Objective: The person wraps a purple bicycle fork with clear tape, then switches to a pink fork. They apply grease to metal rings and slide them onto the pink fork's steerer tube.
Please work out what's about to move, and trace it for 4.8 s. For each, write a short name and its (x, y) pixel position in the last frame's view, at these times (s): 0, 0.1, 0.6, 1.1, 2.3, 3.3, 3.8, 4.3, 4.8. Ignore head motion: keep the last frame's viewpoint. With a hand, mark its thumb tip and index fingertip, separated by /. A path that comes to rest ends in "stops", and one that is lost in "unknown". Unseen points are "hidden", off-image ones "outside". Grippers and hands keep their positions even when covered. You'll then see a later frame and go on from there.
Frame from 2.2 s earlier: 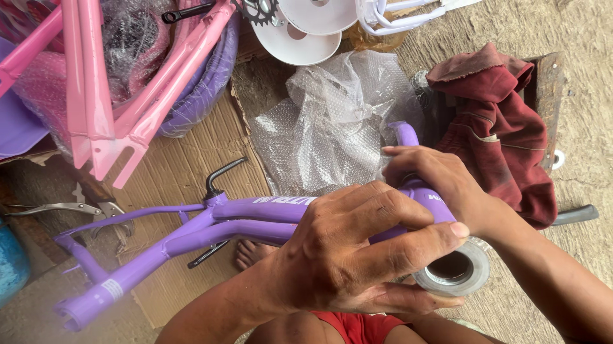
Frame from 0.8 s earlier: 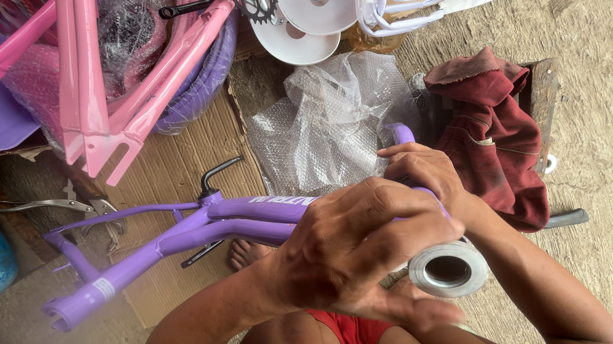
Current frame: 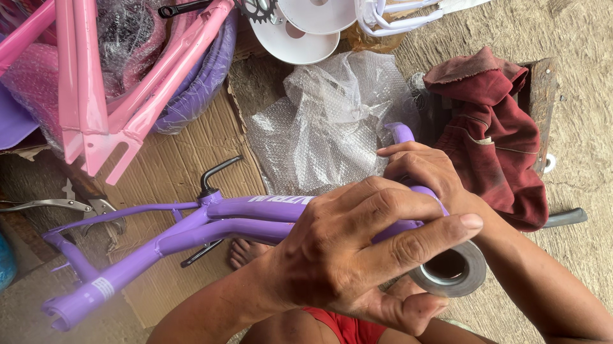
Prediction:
purple bicycle frame with fork: (259, 217) (259, 217) (259, 218) (258, 217) (258, 218) (257, 217) (258, 217) (265, 220) (221, 233)
wide silver headset ring: (449, 268) (450, 268) (451, 267) (452, 267) (451, 267) (455, 265) (458, 264) (407, 235) (363, 210)
left hand: (456, 311)/(472, 217) (457, 316)/(467, 219) (457, 304)/(458, 237) (460, 305)/(475, 244) (467, 311)/(466, 223) (471, 312)/(452, 220) (506, 326)/(431, 203) (480, 271)/(415, 241) (402, 262)/(359, 211)
right hand: (388, 204)/(388, 181) (387, 204)/(390, 182) (388, 205)/(391, 182) (390, 202)/(388, 181) (390, 202)/(386, 178) (392, 198)/(390, 179) (395, 166)/(395, 155) (389, 200)/(390, 185) (360, 198)/(362, 179)

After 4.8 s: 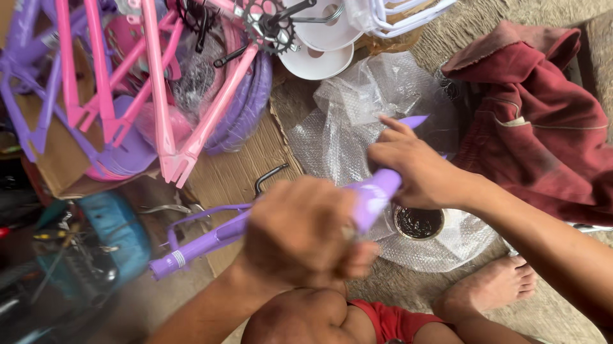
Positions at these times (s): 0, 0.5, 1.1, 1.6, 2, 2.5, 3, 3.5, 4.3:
purple bicycle frame with fork: (244, 222) (333, 204) (352, 201) (354, 201) (356, 200) (289, 214) (296, 198) (286, 192) (288, 193)
wide silver headset ring: (340, 199) (312, 183) (331, 189) (331, 189) (331, 190) (358, 178) (374, 112) hidden hidden
left hand: (372, 243)/(339, 201) (319, 186)/(330, 178) (349, 182)/(352, 173) (349, 182)/(352, 174) (349, 184)/(352, 175) (370, 179)/(372, 172) (386, 122)/(374, 94) (365, 114)/(356, 91) (355, 115)/(360, 107)
right hand: (385, 194)/(380, 175) (376, 195)/(375, 177) (379, 197)/(376, 165) (380, 199)/(375, 166) (381, 199)/(375, 165) (407, 198)/(384, 174) (425, 108)/(404, 86) (413, 113)/(392, 87) (405, 117)/(384, 82)

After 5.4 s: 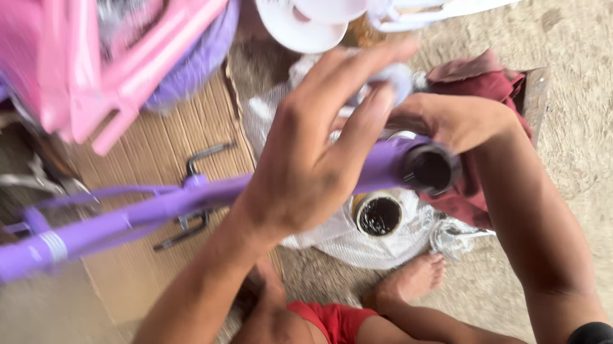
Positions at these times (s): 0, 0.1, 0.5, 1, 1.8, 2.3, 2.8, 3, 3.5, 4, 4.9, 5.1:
purple bicycle frame with fork: (235, 189) (232, 190) (252, 184) (343, 156) (232, 181) (234, 194) outside outside outside outside outside outside
wide silver headset ring: (388, 86) (385, 93) (374, 104) (440, 153) hidden hidden hidden hidden hidden hidden hidden hidden
left hand: (379, 91)/(405, 51) (377, 103)/(401, 58) (363, 118)/(377, 75) (395, 235)/(399, 144) (308, 188)/(286, 166) (178, 206)/(173, 214) outside outside outside outside (205, 179)/(154, 163) (82, 54)/(48, 11)
right hand: (407, 171)/(360, 123) (419, 184)/(369, 111) (366, 126)/(359, 111) (451, 167)/(448, 155) (414, 135)/(423, 119) (201, 283)/(196, 267) outside outside outside outside (297, 165)/(281, 134) (291, 169)/(279, 138)

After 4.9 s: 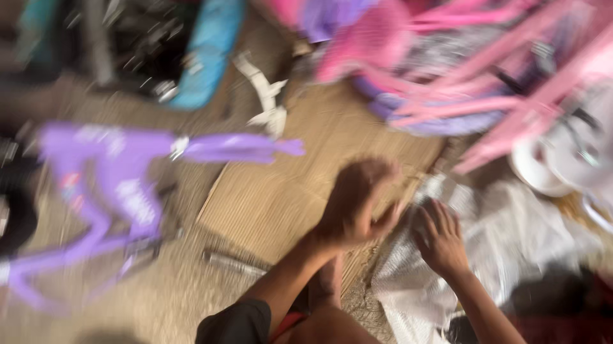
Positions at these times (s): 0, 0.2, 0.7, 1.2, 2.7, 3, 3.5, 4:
left hand: (394, 203)/(390, 169) (477, 102)/(463, 55) (451, 94)/(449, 81) (520, 198)/(560, 153) outside outside outside (435, 301)/(461, 228)
right hand: (408, 230)/(418, 200) (402, 229)/(415, 201) (397, 227)/(410, 200) (494, 238)/(507, 216) outside outside outside (585, 287)/(553, 273)

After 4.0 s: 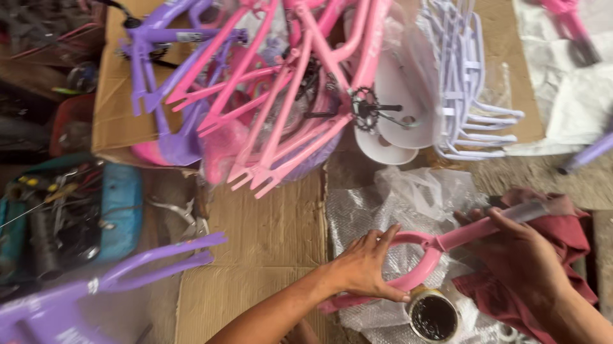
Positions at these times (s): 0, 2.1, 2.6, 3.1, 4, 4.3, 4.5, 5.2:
light pink bicycle fork: (433, 246) (354, 230) (353, 230) (361, 232) (479, 249) (467, 250) (461, 251) (447, 234)
dark red cloth: (532, 263) hidden hidden hidden outside stops
left hand: (403, 303)/(393, 225) (343, 233)/(339, 221) (345, 235)/(340, 221) (356, 212)/(351, 198) (465, 272)/(460, 249) (464, 275)/(465, 246) (460, 282)/(458, 242) (425, 253)/(422, 239)

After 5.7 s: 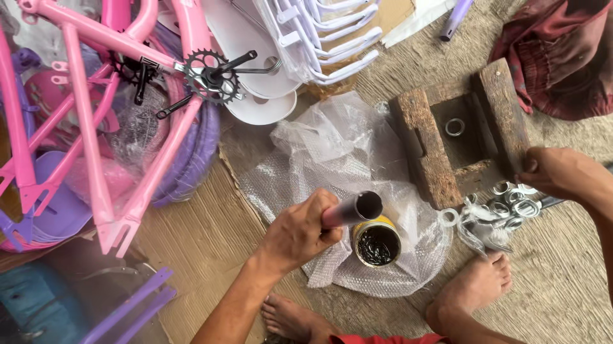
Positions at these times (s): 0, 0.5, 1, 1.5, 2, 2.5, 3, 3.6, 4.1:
light pink bicycle fork: (330, 218) (333, 221) (335, 222) (281, 211) (278, 210) (270, 198) (280, 195) stops
small silver metal ring: hidden hidden hidden hidden hidden (506, 203) (475, 203) (441, 187) (402, 212)
left hand: (345, 228)/(330, 214) (350, 227)/(332, 212) (353, 228)/(335, 213) (291, 209)/(277, 201) (286, 212)/(282, 200) (279, 198)/(274, 185) (345, 198)/(344, 184) (350, 214)/(352, 205) (395, 219)/(401, 212)
right hand: (512, 175)/(527, 167) (510, 175)/(526, 168) (514, 175)/(530, 170) (517, 207)/(527, 199) (486, 199)/(504, 178) (483, 201)/(507, 185) (474, 216)/(483, 193) (439, 203)/(447, 176) (405, 228)/(407, 198)

